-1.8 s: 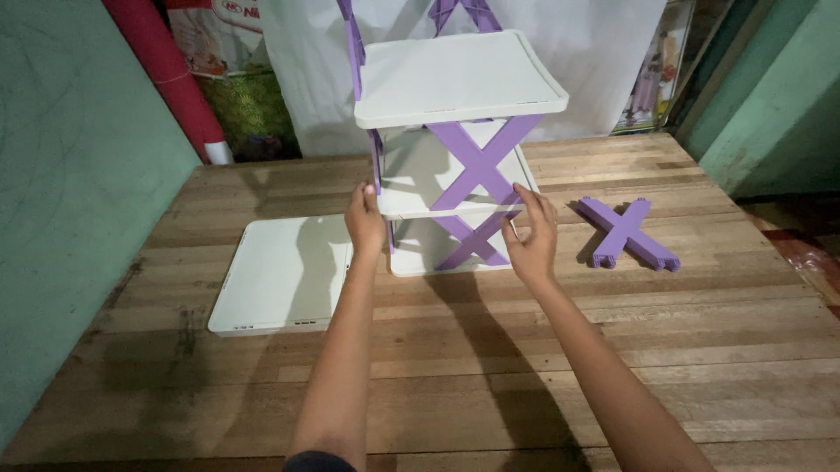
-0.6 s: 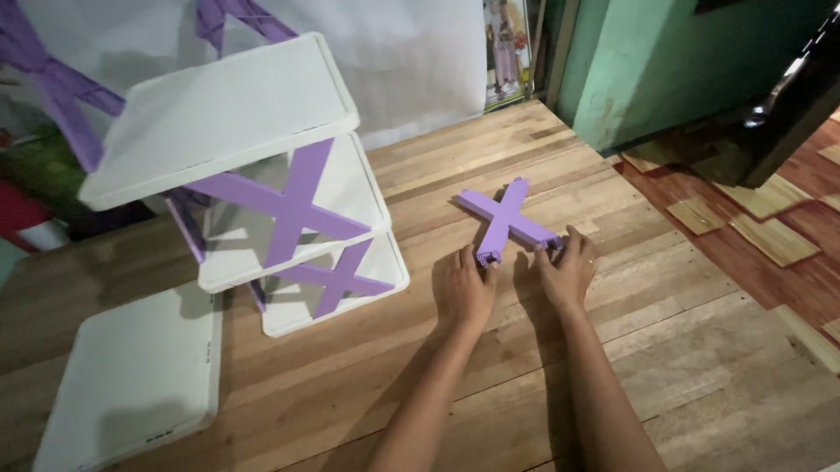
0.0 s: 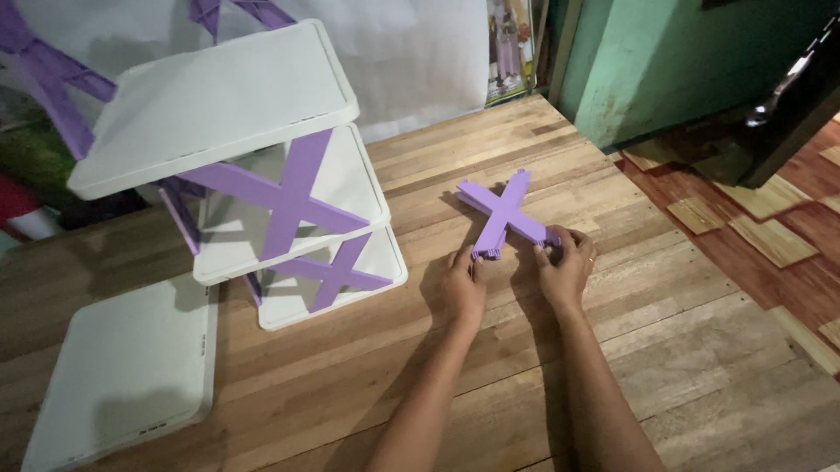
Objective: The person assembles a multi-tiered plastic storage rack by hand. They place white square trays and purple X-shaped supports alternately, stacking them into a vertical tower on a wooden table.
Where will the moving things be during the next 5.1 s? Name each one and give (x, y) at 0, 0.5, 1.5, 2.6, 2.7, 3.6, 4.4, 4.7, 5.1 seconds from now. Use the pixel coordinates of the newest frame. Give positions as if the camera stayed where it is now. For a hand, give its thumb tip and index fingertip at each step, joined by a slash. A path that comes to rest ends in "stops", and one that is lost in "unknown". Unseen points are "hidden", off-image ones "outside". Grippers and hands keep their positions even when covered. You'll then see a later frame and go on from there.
white and purple tiered rack: (276, 199) (276, 199) (276, 199) (276, 199) (276, 199) (276, 199) (256, 211) (250, 217) (245, 219)
purple X-shaped support: (504, 208) (510, 196) (355, 119) (259, 35) (261, 35) (245, 43) (258, 41) stops
left hand: (478, 262)/(470, 246) (477, 255)/(468, 245) (265, 231)/(257, 217) (182, 150)/(165, 137) (182, 149)/(166, 136) (158, 163)/(146, 150) (142, 128)/(224, 126) (148, 126)/(217, 119) (149, 131)/(211, 122)
right hand: (537, 249)/(551, 228) (537, 251)/(557, 232) (392, 209)/(393, 189) (315, 107)/(314, 87) (315, 108)/(314, 88) (299, 122)/(301, 103) (175, 99)/(194, 84) (178, 108)/(198, 92) (173, 116)/(193, 97)

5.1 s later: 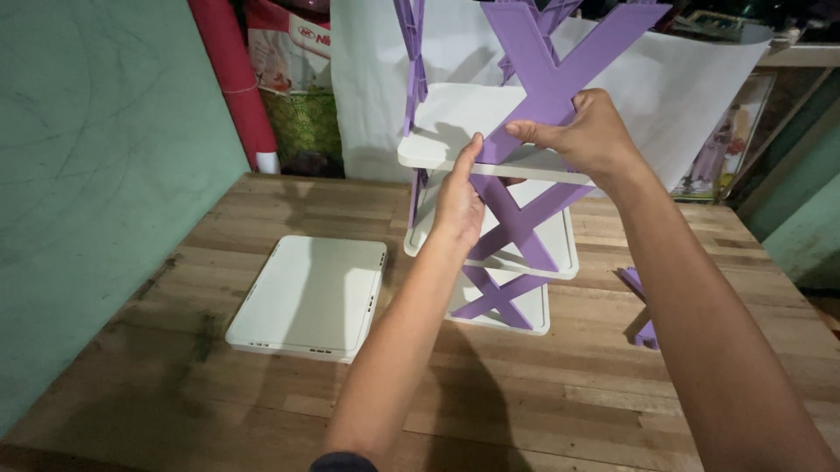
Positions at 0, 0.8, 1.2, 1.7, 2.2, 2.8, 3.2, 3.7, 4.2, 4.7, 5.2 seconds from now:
left hand: (476, 137)/(503, 141) (478, 141)/(498, 142) (476, 148)/(494, 168) (537, 116)/(496, 86) (592, 115)/(540, 108) (590, 116)/(535, 106) (588, 116)/(535, 109) (590, 117)/(535, 111) (556, 143)/(511, 113) (479, 167)/(472, 149) (469, 175)/(480, 142)
right hand: (509, 133)/(520, 123) (511, 137)/(519, 123) (510, 136)/(525, 121) (629, 151)/(601, 155) (614, 140)/(559, 131) (604, 138)/(557, 139) (603, 140)/(554, 145) (604, 143)/(553, 146) (625, 154)/(592, 156) (572, 160)/(593, 141) (551, 187)/(594, 142)

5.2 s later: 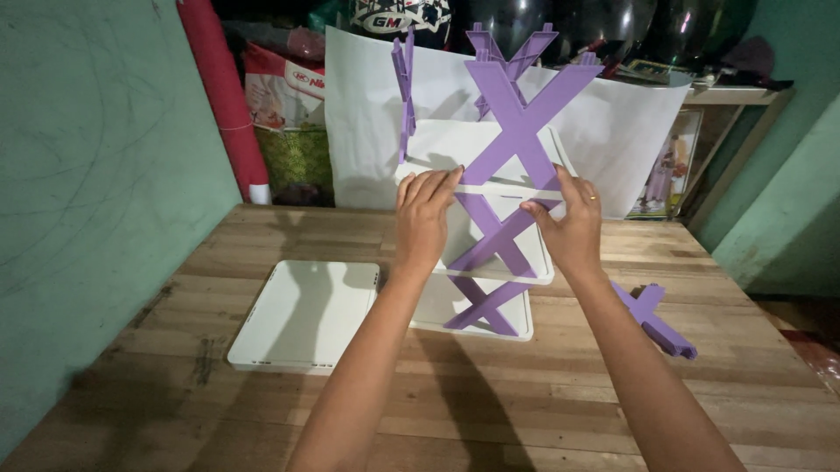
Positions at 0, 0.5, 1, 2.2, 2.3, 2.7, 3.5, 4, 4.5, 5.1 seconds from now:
white square tray: (308, 311) (308, 311) (308, 311) (308, 311) (309, 317) (310, 319) (298, 312) (283, 297) (274, 272) (296, 253)
left hand: (451, 198)/(459, 170) (442, 200)/(453, 175) (428, 233)/(441, 192) (264, 360)/(235, 357) (265, 361)/(235, 358) (267, 363)/(236, 362) (309, 348)/(285, 357) (308, 345)/(268, 346) (274, 345)/(251, 324) (265, 343)/(246, 309)
right hand: (521, 206)/(553, 167) (523, 203)/(558, 172) (524, 220)/(567, 175) (355, 360)/(375, 349) (355, 359)/(376, 351) (363, 355)/(375, 351) (341, 343)/(345, 345) (333, 338)/(336, 338) (374, 275)/(370, 271) (380, 254)/(378, 258)

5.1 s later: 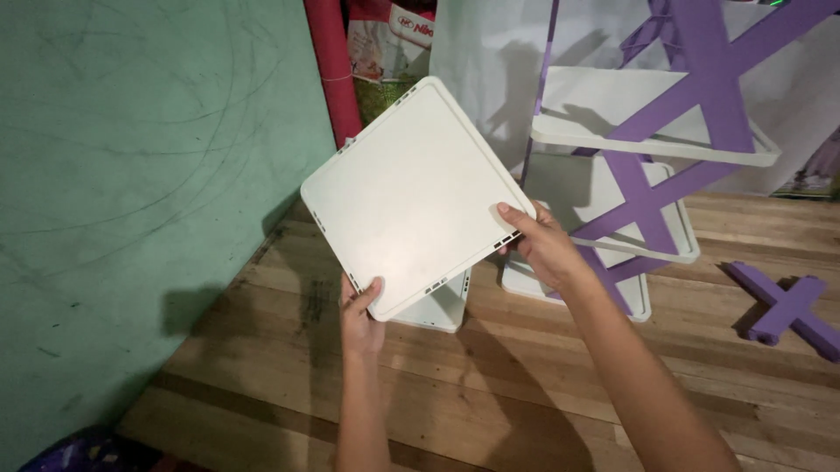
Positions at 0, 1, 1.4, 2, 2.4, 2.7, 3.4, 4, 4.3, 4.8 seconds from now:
white square tray: (417, 198) (592, 31) outside outside outside outside outside outside outside outside
left hand: (379, 283)/(359, 250) (516, 142)/(509, 115) outside outside outside outside outside outside outside outside
right hand: (503, 206)/(496, 210) (743, 106)/(712, 100) outside outside outside outside outside outside outside outside

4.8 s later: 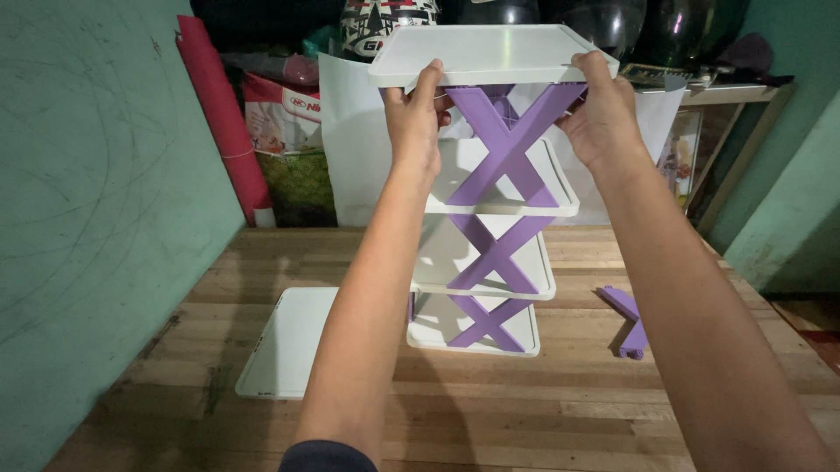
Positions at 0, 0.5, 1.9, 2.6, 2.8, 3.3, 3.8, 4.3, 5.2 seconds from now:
left hand: (438, 65)/(421, 64) (436, 65)/(453, 65) (468, 60)/(487, 71) (465, 62)/(483, 77) (465, 61)/(482, 78) (444, 54)/(482, 66) (447, 60)/(478, 85) (447, 61)/(480, 86) (448, 60)/(488, 83)
right hand: (580, 57)/(566, 58) (588, 49)/(535, 68) (558, 58)/(533, 80) (555, 59)/(533, 79) (556, 57)/(535, 78) (568, 49)/(539, 88) (548, 57)/(539, 83) stops

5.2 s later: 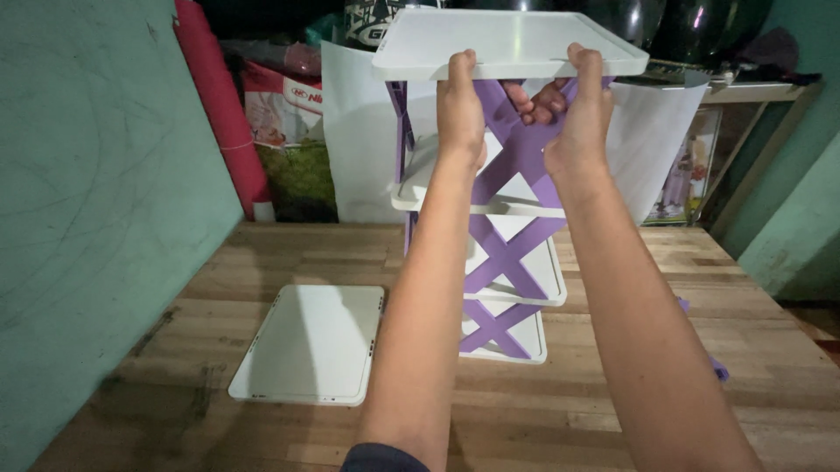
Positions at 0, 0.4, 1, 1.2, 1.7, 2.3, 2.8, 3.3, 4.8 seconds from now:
white and purple tiered rack: (487, 249) (491, 250) (486, 256) (486, 256) (481, 257) (471, 261) (470, 260) (482, 266) (486, 276)
purple X-shaped support: (521, 147) (524, 147) (526, 147) (526, 147) (538, 144) (566, 135) (579, 134) (588, 128) (572, 118)
white square tray: (504, 41) (504, 42) (505, 44) (505, 44) (506, 49) (484, 46) (489, 42) (503, 46) (511, 45)
left hand: (463, 53)/(506, 78) (466, 50)/(509, 80) (455, 146)/(438, 146) (430, 190)/(424, 186) (449, 219)/(435, 204) (492, 254)/(484, 219) (503, 249)/(493, 216) (452, 217)/(424, 189) (454, 190)/(421, 155)
right hand: (580, 46)/(566, 85) (587, 38)/(568, 86) (531, 169)/(569, 150) (497, 217)/(528, 190) (475, 213)/(507, 200) (508, 206)/(549, 190) (551, 189)/(561, 176) (576, 186)/(574, 168) (568, 185)/(565, 172)

